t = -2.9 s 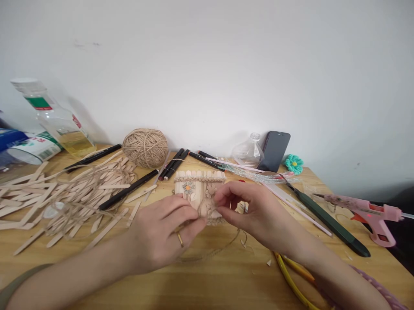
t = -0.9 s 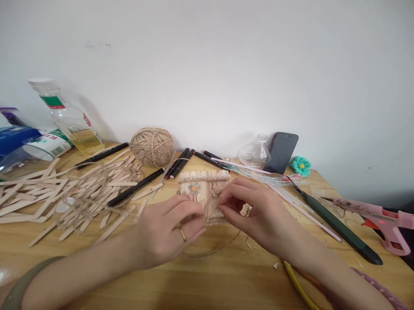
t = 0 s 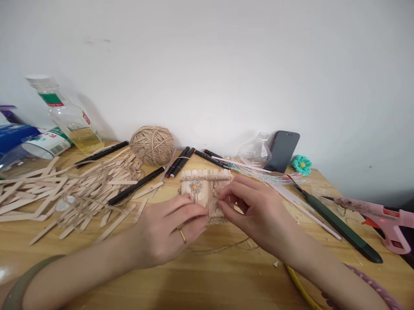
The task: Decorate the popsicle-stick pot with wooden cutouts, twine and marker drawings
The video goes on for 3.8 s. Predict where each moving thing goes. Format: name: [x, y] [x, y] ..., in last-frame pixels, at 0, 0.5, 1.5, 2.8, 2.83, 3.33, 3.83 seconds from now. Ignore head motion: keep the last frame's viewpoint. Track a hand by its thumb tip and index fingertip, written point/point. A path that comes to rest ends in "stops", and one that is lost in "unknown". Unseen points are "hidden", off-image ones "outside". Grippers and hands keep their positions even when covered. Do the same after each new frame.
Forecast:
right hand: [225, 198]/[223, 207] [225, 197]/[220, 204] [224, 195]/[222, 204] [228, 200]/[225, 208] [228, 201]/[225, 209] [229, 207]/[221, 212] [228, 207]/[218, 211]

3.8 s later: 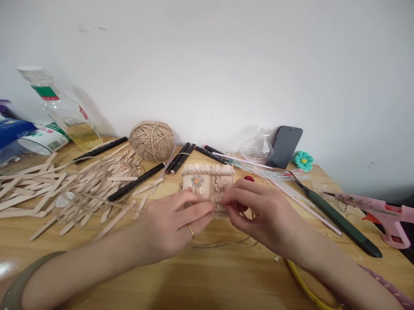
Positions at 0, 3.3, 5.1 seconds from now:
jute twine strand: [217, 245] [232, 295] [228, 288]
pink hot glue gun: [385, 214] [371, 220] hidden
left hand: [207, 215]/[216, 214] [185, 275]/[193, 280] [178, 299]/[187, 290]
right hand: [231, 203]/[220, 207] [355, 223]/[363, 226] unknown

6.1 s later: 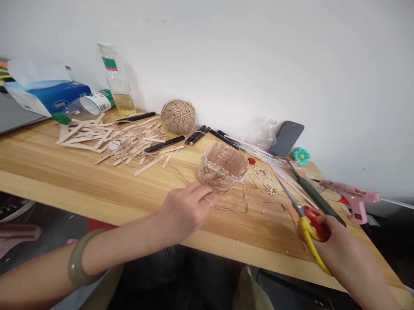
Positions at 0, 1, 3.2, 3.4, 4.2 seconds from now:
jute twine strand: [230, 208] [242, 223] [242, 231] [242, 231] [221, 226]
left hand: [212, 194]/[214, 197] [235, 203]/[234, 195] [225, 211]/[219, 209] [228, 213]/[220, 210] [199, 190]/[203, 193]

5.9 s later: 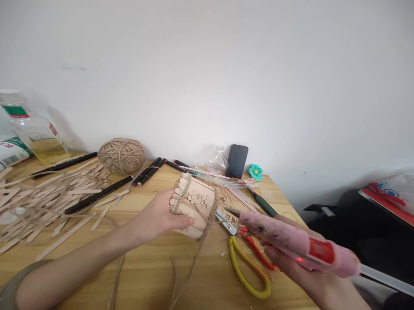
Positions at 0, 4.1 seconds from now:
popsicle-stick pot: [194, 205] [183, 206]
pink hot glue gun: [301, 245] [298, 211]
left hand: [196, 221]/[198, 202] [189, 219]/[186, 193]
right hand: [266, 241]/[253, 222] [318, 222]/[325, 224]

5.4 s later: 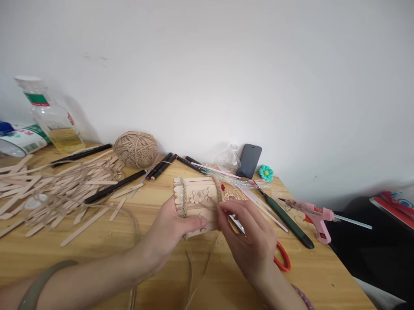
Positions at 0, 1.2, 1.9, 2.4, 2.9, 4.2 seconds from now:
left hand: [212, 218]/[210, 194] [214, 216]/[213, 194] [213, 218]/[213, 195] [212, 219]/[213, 194] [210, 220]/[214, 194] [206, 221]/[204, 200]
right hand: [224, 208]/[219, 211] [217, 211]/[213, 205] [220, 202]/[226, 196] [216, 201]/[226, 198] [215, 201]/[225, 200] [246, 197]/[246, 205]

